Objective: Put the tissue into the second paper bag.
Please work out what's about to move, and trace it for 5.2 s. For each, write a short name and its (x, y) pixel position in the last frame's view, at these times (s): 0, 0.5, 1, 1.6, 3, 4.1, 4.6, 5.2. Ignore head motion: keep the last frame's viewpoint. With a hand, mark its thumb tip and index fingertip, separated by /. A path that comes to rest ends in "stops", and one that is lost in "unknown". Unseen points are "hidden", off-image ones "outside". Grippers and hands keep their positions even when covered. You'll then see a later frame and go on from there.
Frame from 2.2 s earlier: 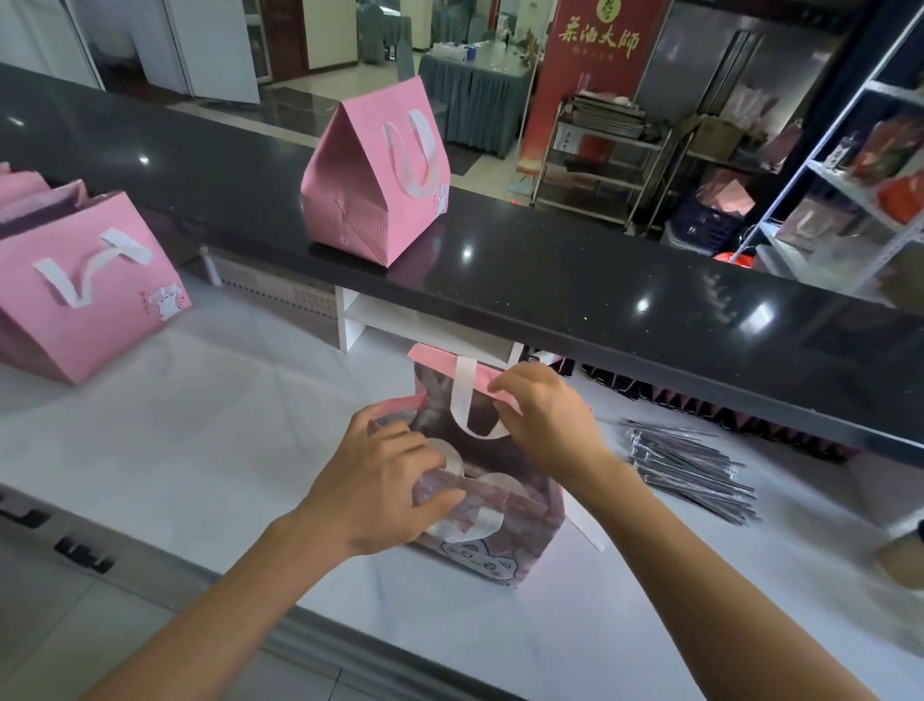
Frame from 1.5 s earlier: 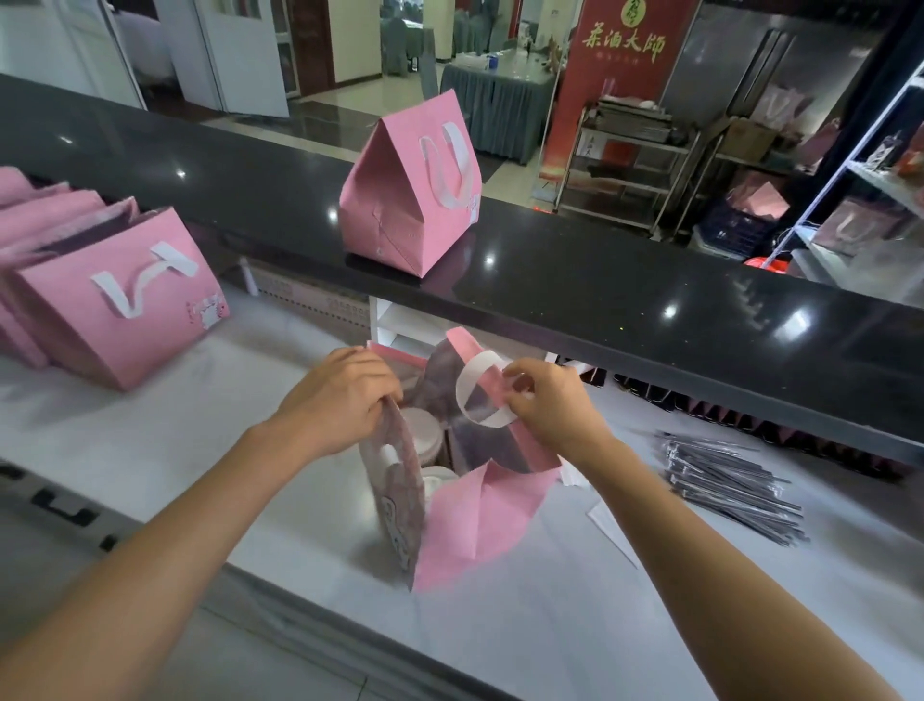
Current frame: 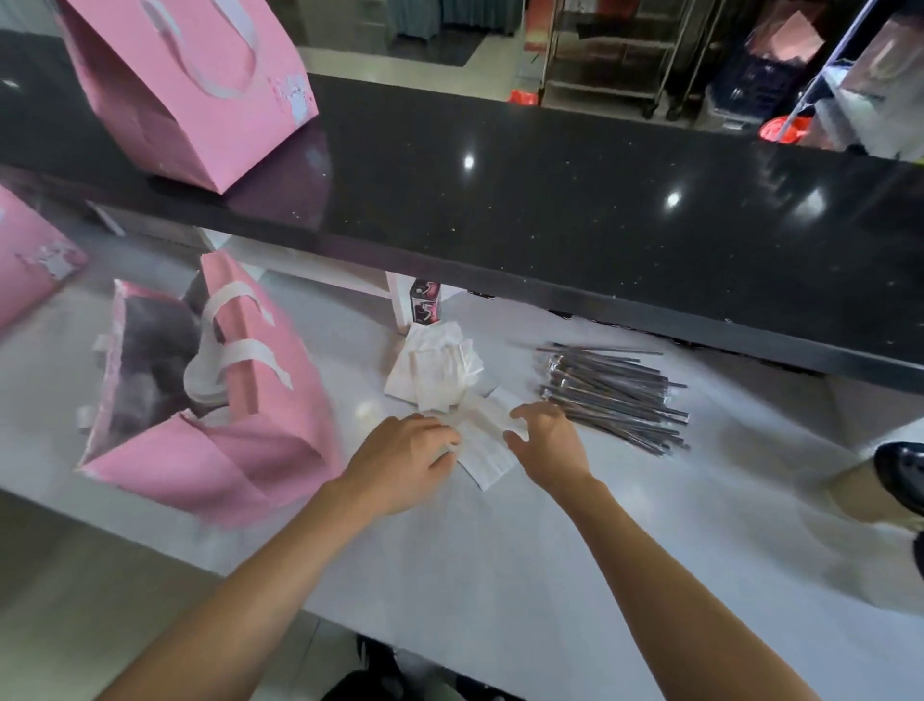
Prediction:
white folded tissue: (484, 438) (489, 437) (505, 435) (480, 430) (475, 436) (448, 429) (452, 442) (453, 436)
left hand: (448, 451)/(451, 449) (460, 455)/(467, 444) (465, 430)/(470, 408) (452, 435)/(461, 439) (443, 424)/(442, 438) (421, 421)/(427, 433) (408, 397)/(446, 421) (438, 426)/(414, 445)
right hand: (509, 434)/(515, 416) (517, 448)/(515, 437) (547, 432)/(538, 426) (513, 425)/(507, 413) (492, 411)/(482, 407) (476, 420)/(461, 418) (469, 416)/(457, 412) (474, 429)/(469, 382)

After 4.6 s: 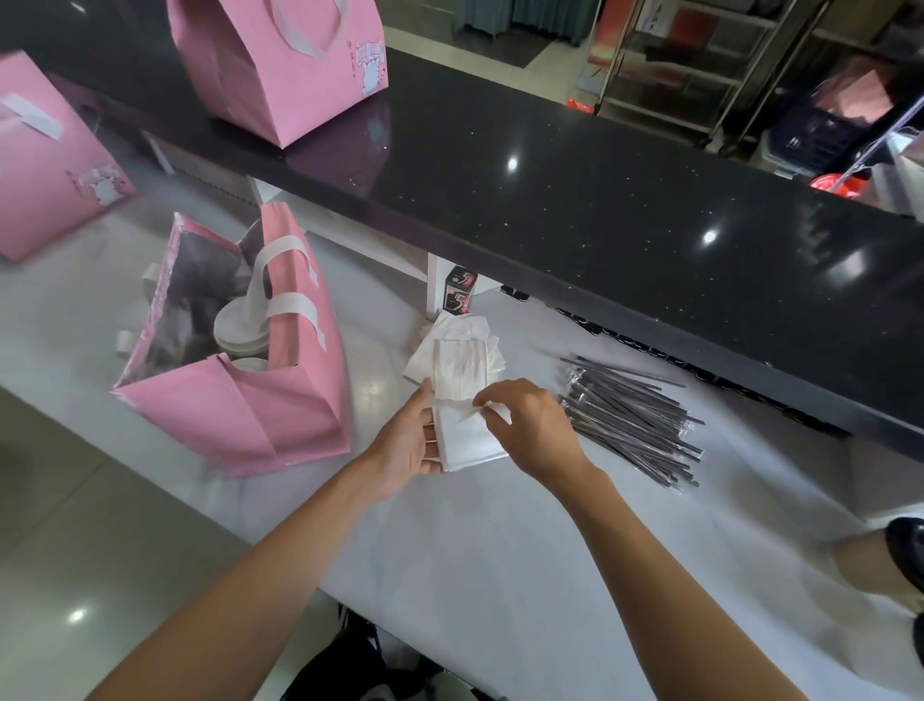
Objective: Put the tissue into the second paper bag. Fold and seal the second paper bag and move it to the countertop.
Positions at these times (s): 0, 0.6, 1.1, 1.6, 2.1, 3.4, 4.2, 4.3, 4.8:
pink paper bag with white handles: (243, 358) (243, 358) (243, 358) (267, 366) (281, 368) (284, 364) (288, 358) (282, 359) (282, 368)
white folded tissue: (468, 434) (473, 430) (455, 371) (196, 244) (182, 280) (176, 318) hidden hidden hidden
left hand: (432, 382)/(463, 413) (459, 415)/(433, 430) (428, 345)/(420, 366) (177, 302)/(196, 307) (95, 333)/(138, 331) (136, 314)/(155, 278) (162, 311)/(162, 225) (161, 310)/(152, 199) (184, 300)/(198, 251)
right hand: (489, 411)/(478, 405) (494, 425)/(497, 378) (479, 362)/(467, 359) (267, 239)/(256, 234) (241, 284)/(231, 284) (255, 276)/(260, 235) (289, 254)/(274, 245) (281, 260)/(258, 257) (277, 279)/(264, 250)

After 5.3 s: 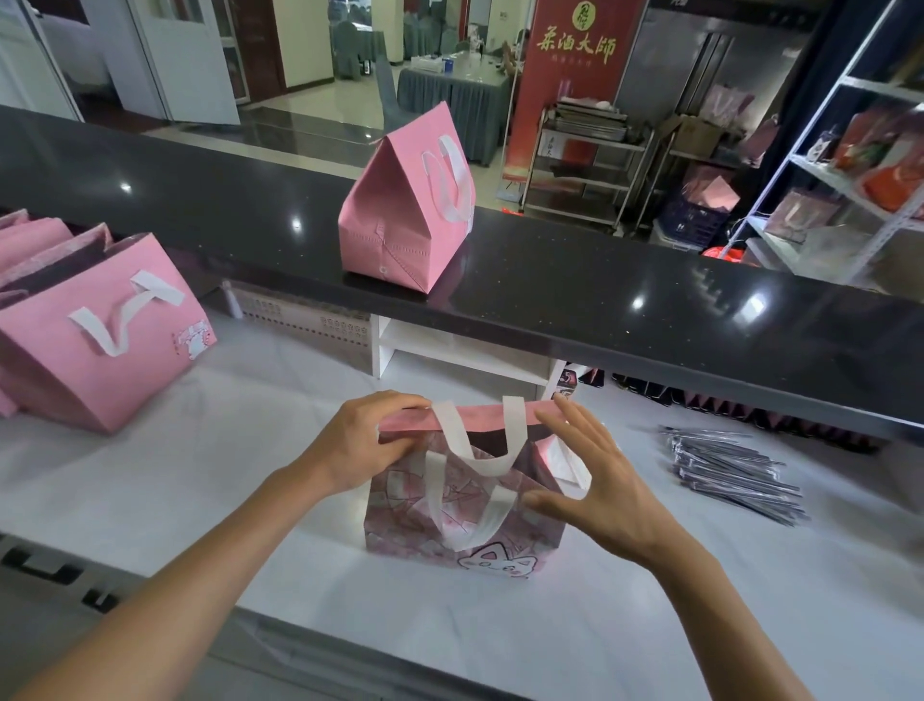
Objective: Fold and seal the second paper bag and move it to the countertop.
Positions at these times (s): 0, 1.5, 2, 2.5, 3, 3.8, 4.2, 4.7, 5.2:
pink paper bag with white handles: (465, 491) (495, 468) (504, 467) (514, 463) (515, 469) (496, 455) (498, 454) (496, 461) (493, 464)
left hand: (413, 443)/(426, 401) (532, 413)/(538, 362) (524, 390)/(549, 358) (535, 376)/(555, 373) (551, 412)/(572, 390) (447, 469)/(419, 369) (434, 435)/(433, 381) (425, 427)/(434, 408) (413, 415)/(427, 418)
right hand: (524, 497)/(539, 407) (549, 456)/(568, 408) (565, 468)/(557, 448) (570, 438)/(580, 457) (563, 417)/(568, 428) (549, 401)/(539, 382) (544, 381)/(535, 379) (548, 406)/(541, 395) (550, 419)/(544, 410)

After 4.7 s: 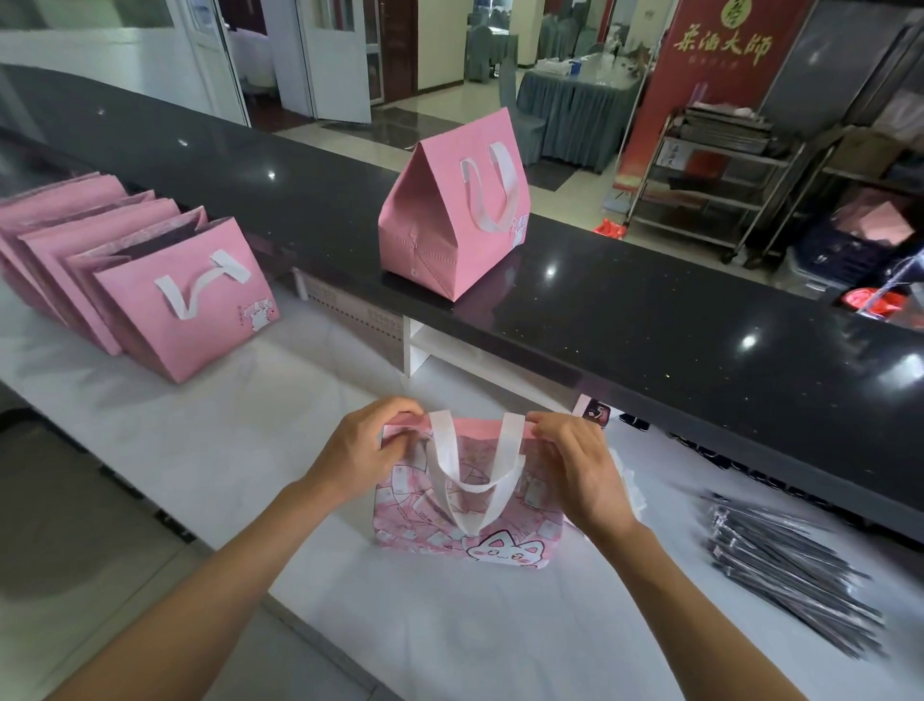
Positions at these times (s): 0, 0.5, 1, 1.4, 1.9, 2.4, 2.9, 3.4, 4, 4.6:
pink paper bag with white handles: (469, 489) (468, 490) (468, 489) (464, 495) (459, 499) (449, 503) (440, 508) (438, 507) (434, 506) (416, 504)
left hand: (408, 437)/(417, 420) (396, 423)/(413, 429) (422, 436)/(422, 417) (422, 432)/(424, 431) (414, 428)/(418, 436) (420, 427)/(426, 429) (406, 424)/(417, 425) (399, 429)/(407, 433) (390, 438)/(393, 444) (377, 429)/(390, 437)
right hand: (541, 443)/(534, 429) (544, 457)/(540, 445) (544, 445)/(540, 429) (472, 439)/(472, 411) (465, 430)/(468, 435) (455, 435)/(460, 450) (452, 436)/(456, 444) (448, 435)/(452, 446) (443, 439)/(444, 449) (463, 433)/(467, 411)

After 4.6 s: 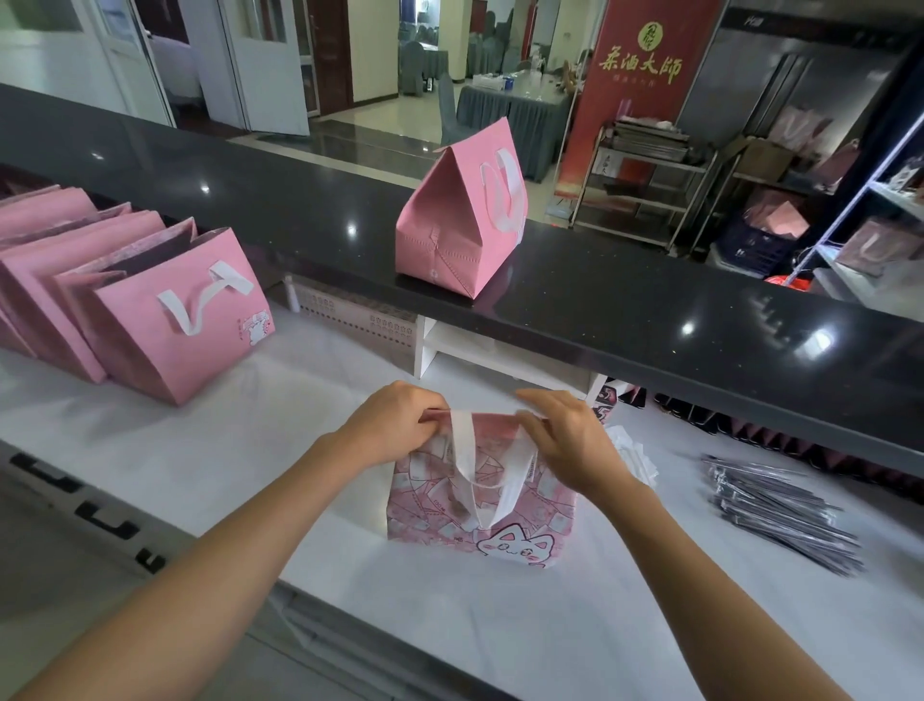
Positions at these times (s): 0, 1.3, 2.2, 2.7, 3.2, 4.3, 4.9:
pink paper bag with white handles: (481, 487) (492, 500) (494, 504) (488, 504) (482, 512) (509, 518) (498, 509)
left hand: (430, 422)/(443, 428) (512, 438)/(519, 447) (513, 440)/(517, 451) (504, 434)/(515, 445) (500, 441)/(501, 445) (497, 592)/(464, 506) (451, 575)/(452, 519)
right hand: (521, 414)/(517, 395) (547, 450)/(547, 443) (556, 448)/(553, 457) (556, 451)/(561, 456) (547, 455)/(548, 455) (532, 527)/(526, 511) (534, 567)/(546, 505)

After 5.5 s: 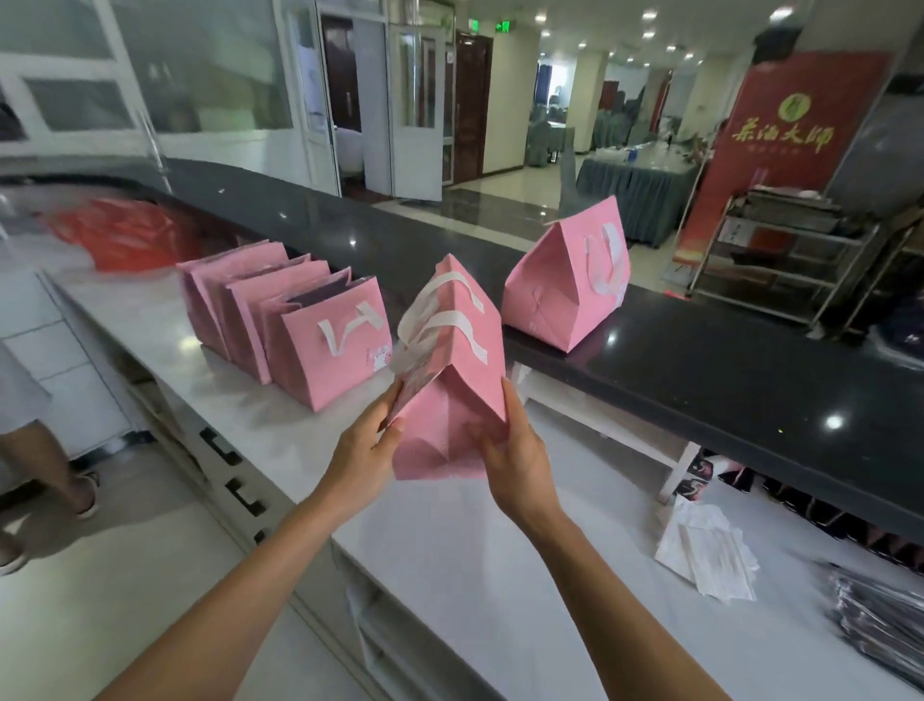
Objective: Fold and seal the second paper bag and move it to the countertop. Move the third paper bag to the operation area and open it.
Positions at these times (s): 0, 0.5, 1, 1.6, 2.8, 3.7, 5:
pink paper bag with white handles: (448, 376) (426, 273) (474, 258) (508, 263) (515, 264) (515, 264) hidden
pink paper bag with white handles: (332, 341) (332, 341) (332, 341) (332, 341) (334, 350) (614, 590) outside
left hand: (400, 419)/(402, 379) (372, 285)/(381, 259) (428, 257)/(439, 233) (461, 262)/(470, 234) (296, 317)/(289, 316) (564, 505)/(572, 505) outside
right hand: (479, 421)/(504, 373) (432, 309)/(454, 262) (468, 290)/(496, 246) (479, 291)/(516, 255) (346, 321)/(346, 319) (641, 608)/(639, 605) outside

